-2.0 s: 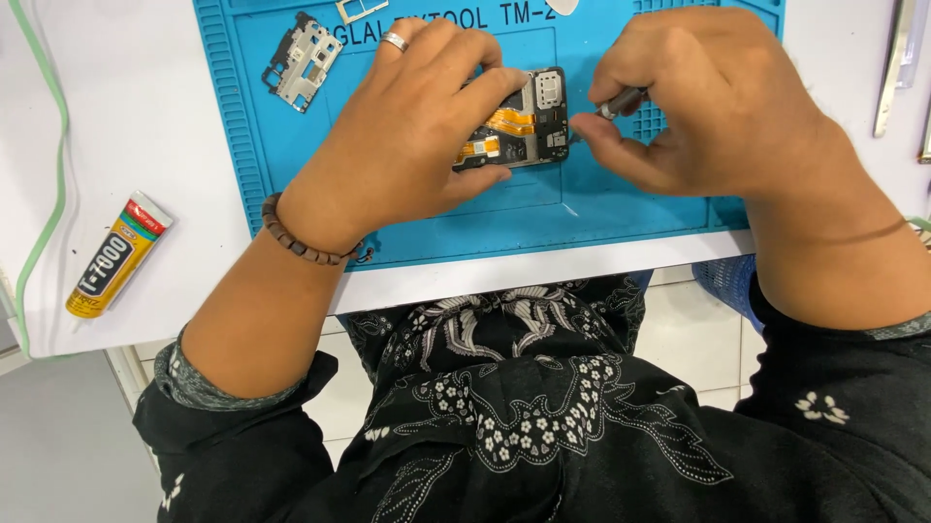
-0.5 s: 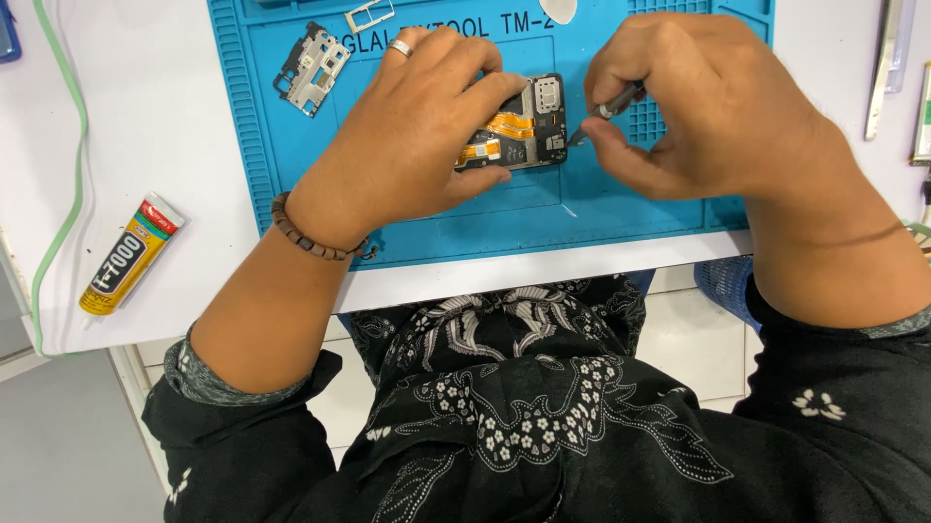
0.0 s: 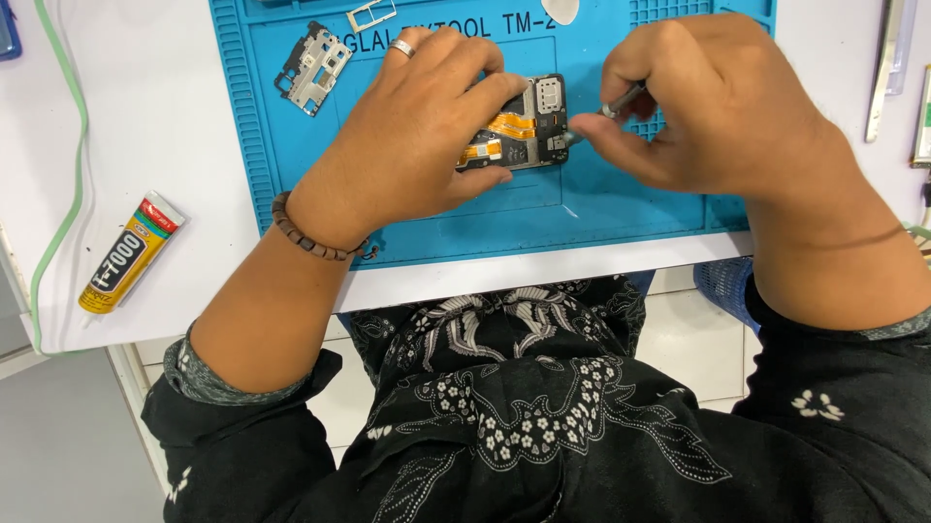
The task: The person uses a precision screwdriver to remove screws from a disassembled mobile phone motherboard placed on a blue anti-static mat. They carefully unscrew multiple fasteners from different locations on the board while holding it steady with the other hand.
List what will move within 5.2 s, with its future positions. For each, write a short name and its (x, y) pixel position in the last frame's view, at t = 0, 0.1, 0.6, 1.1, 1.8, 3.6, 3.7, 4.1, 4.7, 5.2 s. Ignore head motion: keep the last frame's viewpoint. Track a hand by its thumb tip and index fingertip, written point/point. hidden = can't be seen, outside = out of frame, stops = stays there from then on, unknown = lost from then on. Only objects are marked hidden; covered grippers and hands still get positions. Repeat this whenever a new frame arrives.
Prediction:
gray precision screwdriver: (621, 102) (620, 102) (619, 101) (623, 95) (622, 98) hidden (638, 43) (624, 70) (626, 72) (608, 105)
left hand: (506, 177)/(517, 87) (505, 176)/(517, 88) (506, 179)/(517, 88) (506, 177)/(517, 88) (507, 176)/(516, 89) (426, 40)/(411, 58) (408, 43)/(402, 60) (403, 44)/(403, 60) (502, 176)/(500, 85) (501, 181)/(503, 87)

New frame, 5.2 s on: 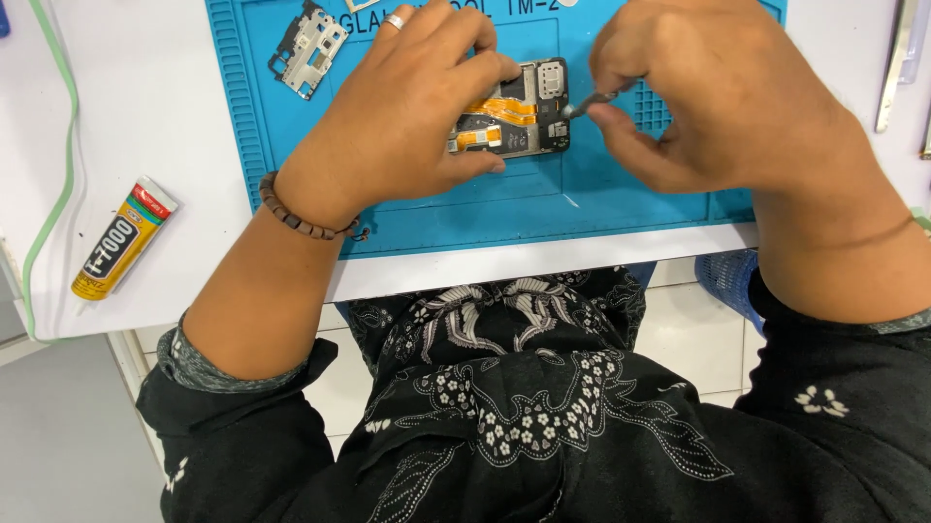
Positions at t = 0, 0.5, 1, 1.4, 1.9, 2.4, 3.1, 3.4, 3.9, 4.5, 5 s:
gray precision screwdriver: (614, 92) (623, 77) (627, 67) (616, 85) (622, 74) (627, 69) (625, 71) (620, 76) (620, 79) (621, 77) (624, 71)
right hand: (596, 99)/(608, 74) (578, 80)/(624, 64) (574, 121)/(630, 50) (617, 98)/(602, 73) (616, 80)/(611, 61) (586, 72)/(620, 53) (587, 75)/(617, 48) (582, 96)/(605, 51) (609, 83)/(608, 63) (615, 78)/(609, 61) (591, 75)/(617, 55)

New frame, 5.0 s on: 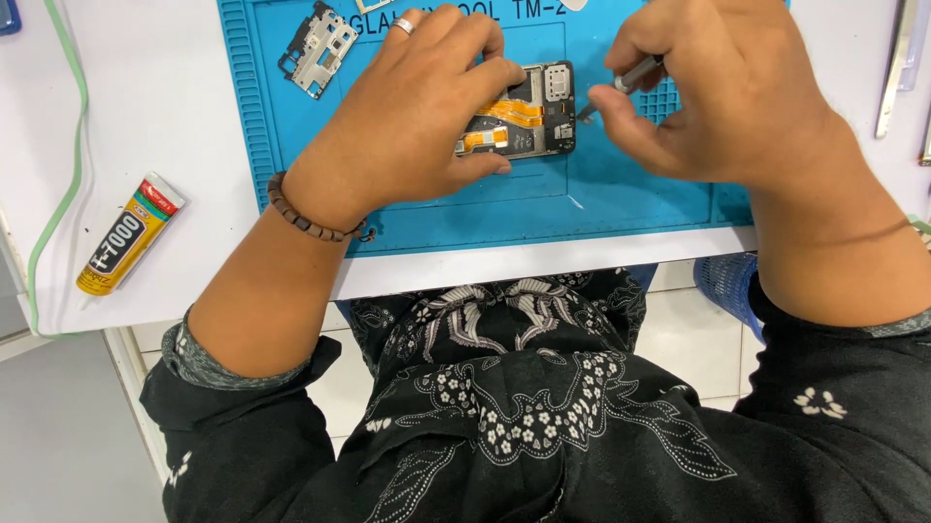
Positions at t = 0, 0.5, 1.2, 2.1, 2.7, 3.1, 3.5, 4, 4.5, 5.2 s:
right hand: (598, 79)/(625, 59) (575, 109)/(642, 54) (579, 100)/(645, 54) (628, 87)/(618, 66) (626, 87)/(618, 62) (590, 85)/(635, 57) (581, 101)/(635, 54) (611, 97)/(618, 61) (632, 85)/(619, 65) (630, 90)/(621, 68)

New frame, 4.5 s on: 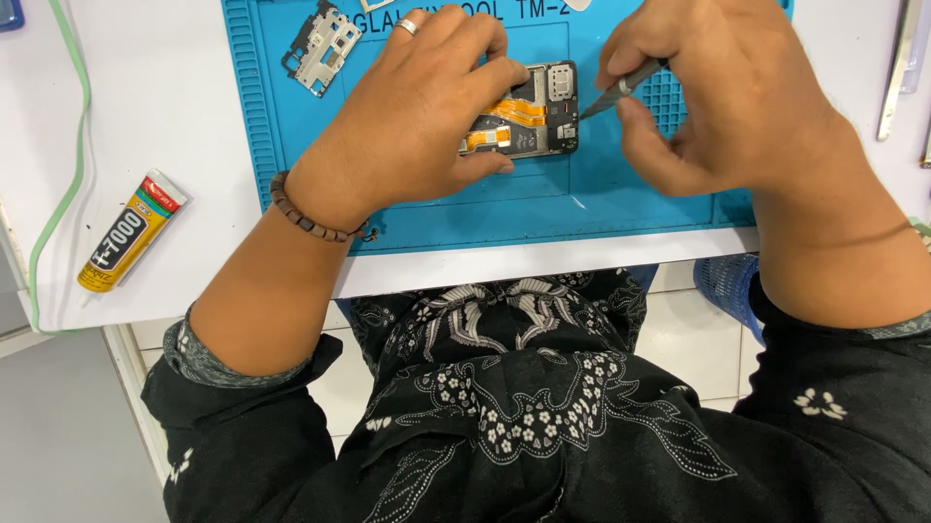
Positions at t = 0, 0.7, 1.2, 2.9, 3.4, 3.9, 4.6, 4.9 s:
gray precision screwdriver: (631, 80) (630, 85) (640, 76) (657, 33) (655, 38) (653, 43) (633, 81) (623, 98)
left hand: (510, 167)/(516, 80) (509, 169)/(516, 80) (509, 170)/(515, 83) (532, 92)/(513, 105) (415, 13)/(415, 40) (401, 12)/(387, 53) (508, 163)/(521, 74) (508, 162)/(514, 78)
right hand: (635, 85)/(622, 65) (633, 90)/(624, 67) (597, 76)/(637, 58) (633, 18)/(677, 8) unknown

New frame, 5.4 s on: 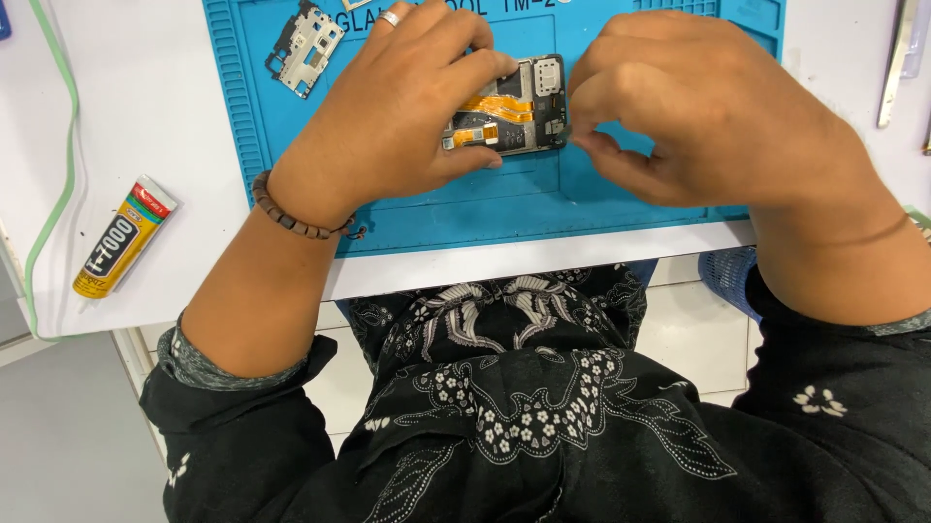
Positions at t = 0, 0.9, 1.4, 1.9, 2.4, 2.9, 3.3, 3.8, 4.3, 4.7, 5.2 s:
gray precision screwdriver: (600, 102) (577, 122) (615, 79) (615, 82) (614, 85) (603, 94) (617, 81) (611, 81) (608, 88) (612, 83) (616, 84)
left hand: (499, 163)/(504, 66) (498, 160)/(504, 70) (499, 158)/(504, 68) (499, 163)/(503, 70) (498, 162)/(504, 71) (498, 158)/(498, 75) (499, 161)/(502, 73) (475, 116)/(479, 45) (472, 105)/(477, 23) (472, 106)/(480, 24) (481, 96)/(485, 41)
right hand: (581, 116)/(585, 122) (600, 112)/(592, 103) (559, 125)/(616, 72) (607, 116)/(572, 125) (567, 103)/(613, 78) (590, 129)/(582, 85) (567, 97)/(611, 65) (557, 139)/(603, 58) (594, 109)/(591, 69) (572, 101)/(605, 62) (595, 97)/(601, 69)

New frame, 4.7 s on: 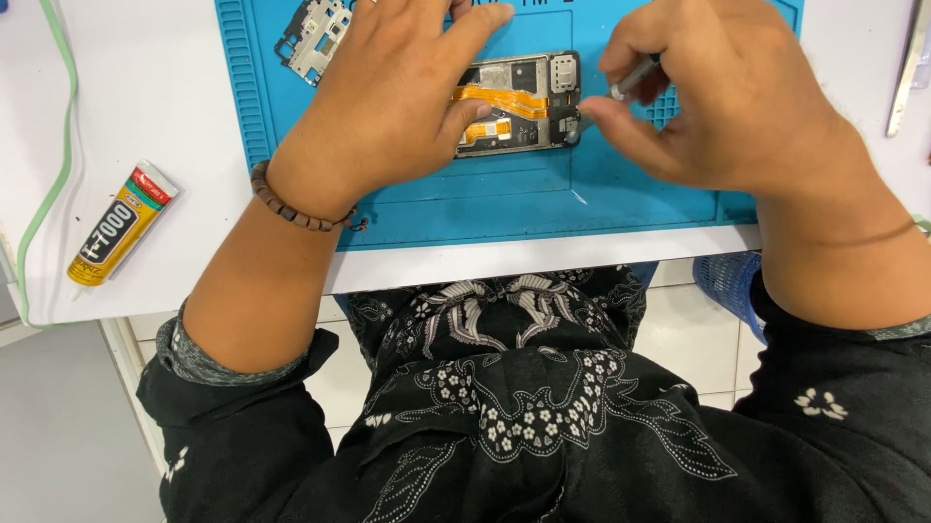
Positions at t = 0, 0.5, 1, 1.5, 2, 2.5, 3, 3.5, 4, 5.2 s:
gray precision screwdriver: (628, 81) (634, 82) (635, 82) (650, 49) (650, 49) (632, 79) (629, 86) (614, 112) hidden hidden
left hand: (485, 100)/(498, 17) (495, 90)/(503, 34) (505, 106)/(509, 58) (544, 133)/(534, 110) (441, 21)/(424, 32) (435, 11)/(441, 13) (504, 151)/(510, 76) (503, 152)/(516, 72) (502, 150)/(511, 74) (504, 158)/(522, 68)
right hand: (587, 98)/(623, 59) (612, 95)/(620, 66) (612, 89)/(617, 67) (614, 65)/(665, 27) (607, 61)/(660, 36) (599, 87)/(618, 72) (580, 99)/(625, 70) (576, 110)/(613, 98) (564, 135)/(608, 122) (598, 126)/(589, 132)

